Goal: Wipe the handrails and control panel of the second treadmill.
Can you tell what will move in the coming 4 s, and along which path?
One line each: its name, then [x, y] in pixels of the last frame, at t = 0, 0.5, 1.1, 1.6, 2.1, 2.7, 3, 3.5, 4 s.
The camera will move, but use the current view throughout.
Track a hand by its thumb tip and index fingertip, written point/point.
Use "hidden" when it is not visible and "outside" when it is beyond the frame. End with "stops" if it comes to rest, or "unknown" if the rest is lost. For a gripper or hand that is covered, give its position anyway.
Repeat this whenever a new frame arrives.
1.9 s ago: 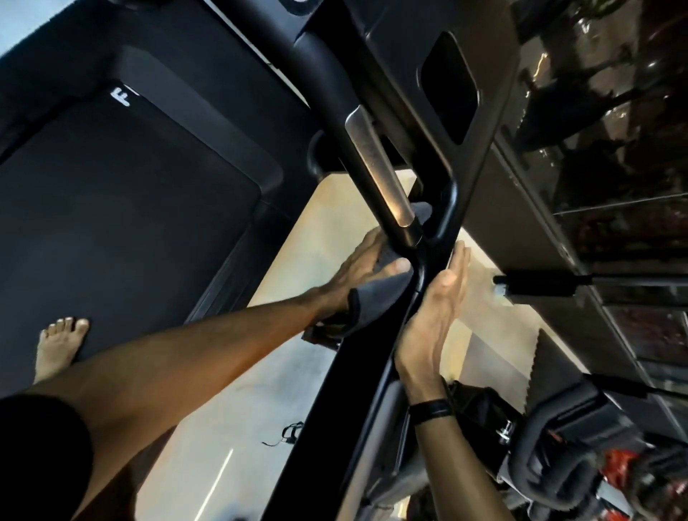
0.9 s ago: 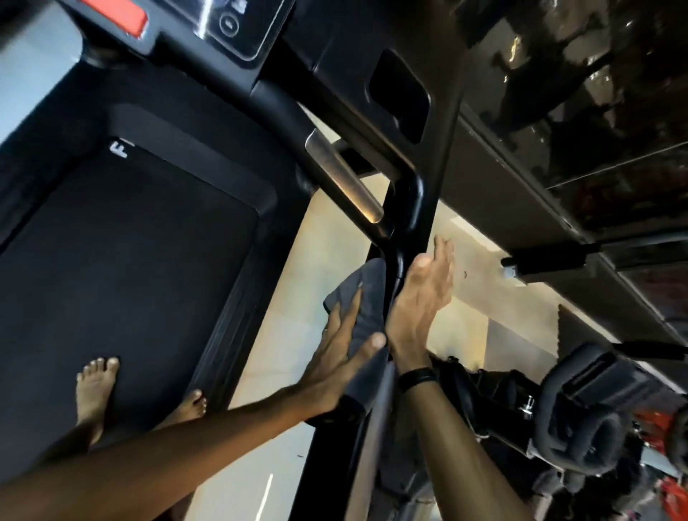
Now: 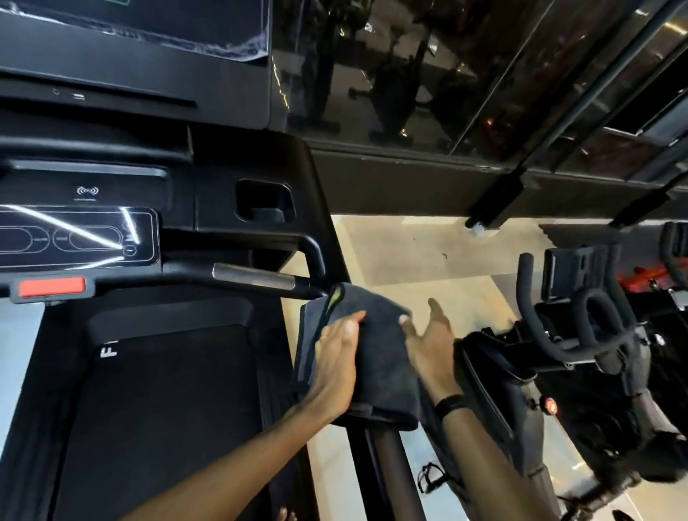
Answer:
gray cleaning cloth with green underside: [368, 357] [340, 332] [376, 444] outside outside [356, 379] [344, 305] [226, 268] [236, 294]
left hand: [354, 321]/[374, 307] [307, 309]/[310, 305] [384, 390]/[382, 391] [442, 491]/[436, 493] [414, 437]/[395, 458] [303, 317]/[289, 344] [300, 304]/[269, 337] [119, 233]/[109, 279] [155, 207]/[158, 203]
right hand: [402, 316]/[423, 302] [314, 304]/[351, 278] [368, 415]/[380, 373] outside outside [365, 337]/[369, 341] [358, 276]/[353, 278] [172, 315]/[202, 236] [167, 296]/[195, 264]

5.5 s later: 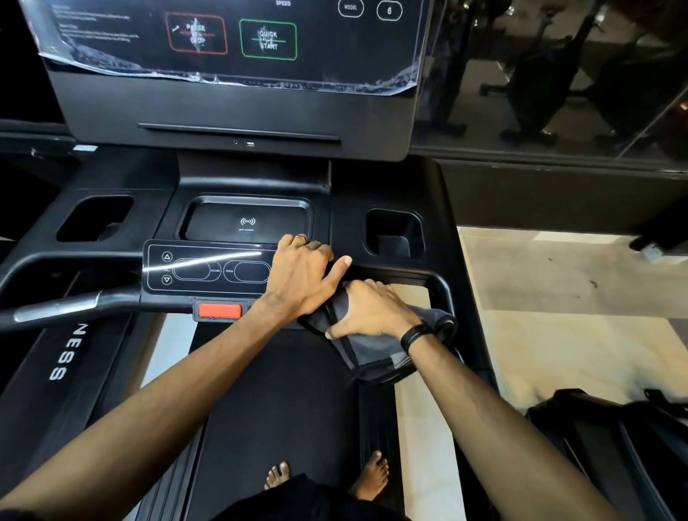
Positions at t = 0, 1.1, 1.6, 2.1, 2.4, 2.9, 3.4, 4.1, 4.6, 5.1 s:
gray cleaning cloth with green underside: [376, 338] [407, 340] [415, 342] [414, 341] [416, 341] [376, 322] [408, 338] [434, 239] [443, 214] [431, 205]
left hand: [346, 257]/[320, 268] [344, 253]/[317, 267] [343, 248]/[320, 268] [343, 249]/[320, 269] [347, 252]/[320, 269] [358, 256]/[325, 270] [348, 257]/[318, 276] [345, 221]/[333, 225] [359, 215]/[337, 222] [355, 205]/[333, 218]
right hand: [325, 334]/[347, 304] [361, 360]/[375, 296] [379, 342]/[394, 307] [379, 338]/[394, 304] [378, 342]/[396, 305] [325, 325]/[346, 300] [392, 342]/[397, 303] [432, 215]/[447, 224] [435, 192]/[446, 209] [408, 196]/[428, 183]

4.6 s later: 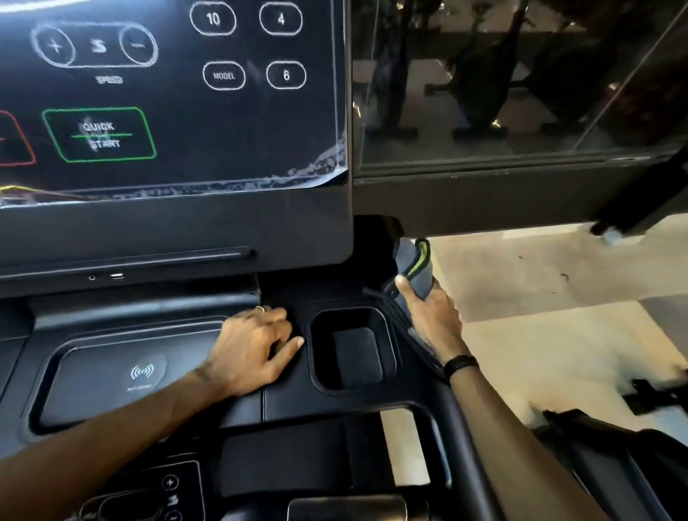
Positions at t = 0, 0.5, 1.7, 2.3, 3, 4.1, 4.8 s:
gray cleaning cloth with green underside: [411, 292] [394, 288] [308, 340] [399, 375] [359, 362] [365, 377] [366, 367]
left hand: [300, 334]/[272, 349] [293, 320]/[265, 344] [223, 291]/[220, 315] [274, 320]/[253, 342] [276, 317]/[255, 339] [271, 315]/[250, 334] [272, 318]/[255, 337]
right hand: [397, 270]/[413, 279] [364, 285]/[387, 254] [260, 366]/[281, 333] [356, 396]/[366, 350] [291, 379]/[314, 349] [294, 388]/[347, 373] [285, 367]/[334, 350]

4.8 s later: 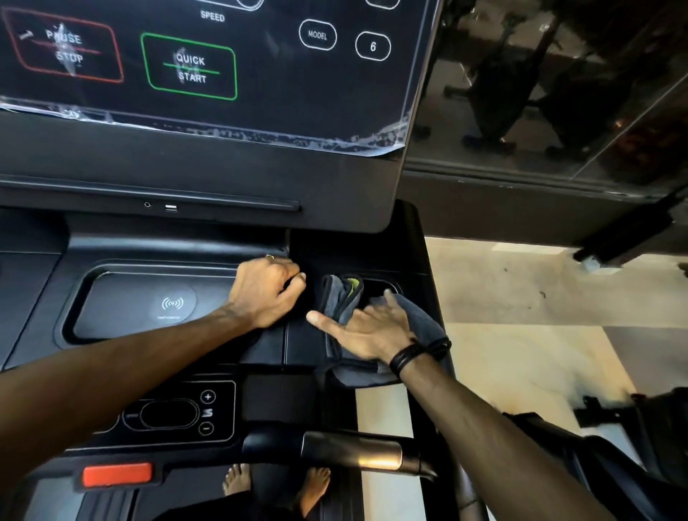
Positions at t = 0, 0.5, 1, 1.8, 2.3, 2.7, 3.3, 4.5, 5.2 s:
gray cleaning cloth with green underside: [378, 333] [383, 333] [412, 326] [417, 286] [427, 301] [420, 366] [334, 341] [259, 307] [107, 272]
left hand: [303, 273]/[284, 289] [302, 273]/[284, 289] [306, 272]/[287, 288] [308, 273]/[289, 288] [306, 274]/[286, 289] [307, 275]/[287, 290] [301, 258]/[287, 278] [69, 303]/[73, 285] [31, 295]/[32, 277]
right hand: [309, 319]/[347, 316] [365, 293]/[363, 312] [383, 303]/[421, 285] [407, 277]/[428, 279] [424, 295]/[436, 297] [409, 409]/[422, 335] [276, 384]/[295, 310] [210, 330]/[228, 268] [52, 300]/[36, 244]

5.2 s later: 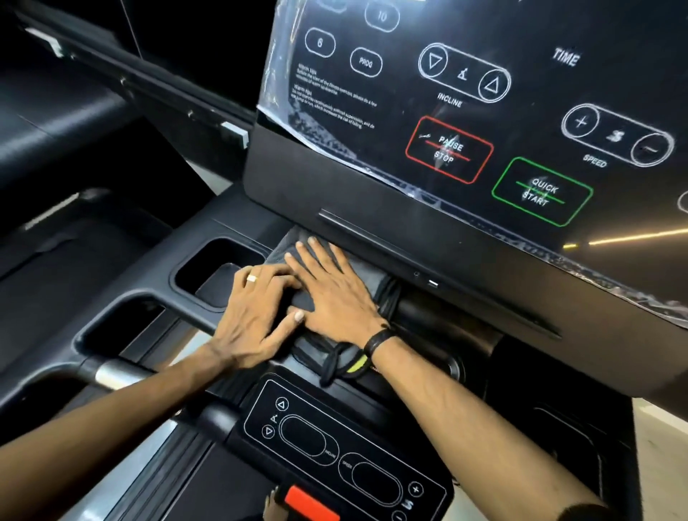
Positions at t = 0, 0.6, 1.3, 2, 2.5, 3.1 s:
gray cleaning cloth with green underside: [335, 301] [446, 371] [350, 321] [444, 371] [432, 388] [323, 322]
left hand: [301, 308]/[297, 287] [294, 302]/[294, 285] [290, 294]/[284, 274] [311, 309]/[299, 297] [306, 306]/[296, 296] [268, 270]/[277, 265]
right hand: [296, 308]/[299, 257] [408, 373]/[421, 317] [327, 330]/[331, 279] [405, 376]/[412, 322] [408, 447]/[391, 382] [292, 359]/[282, 306]

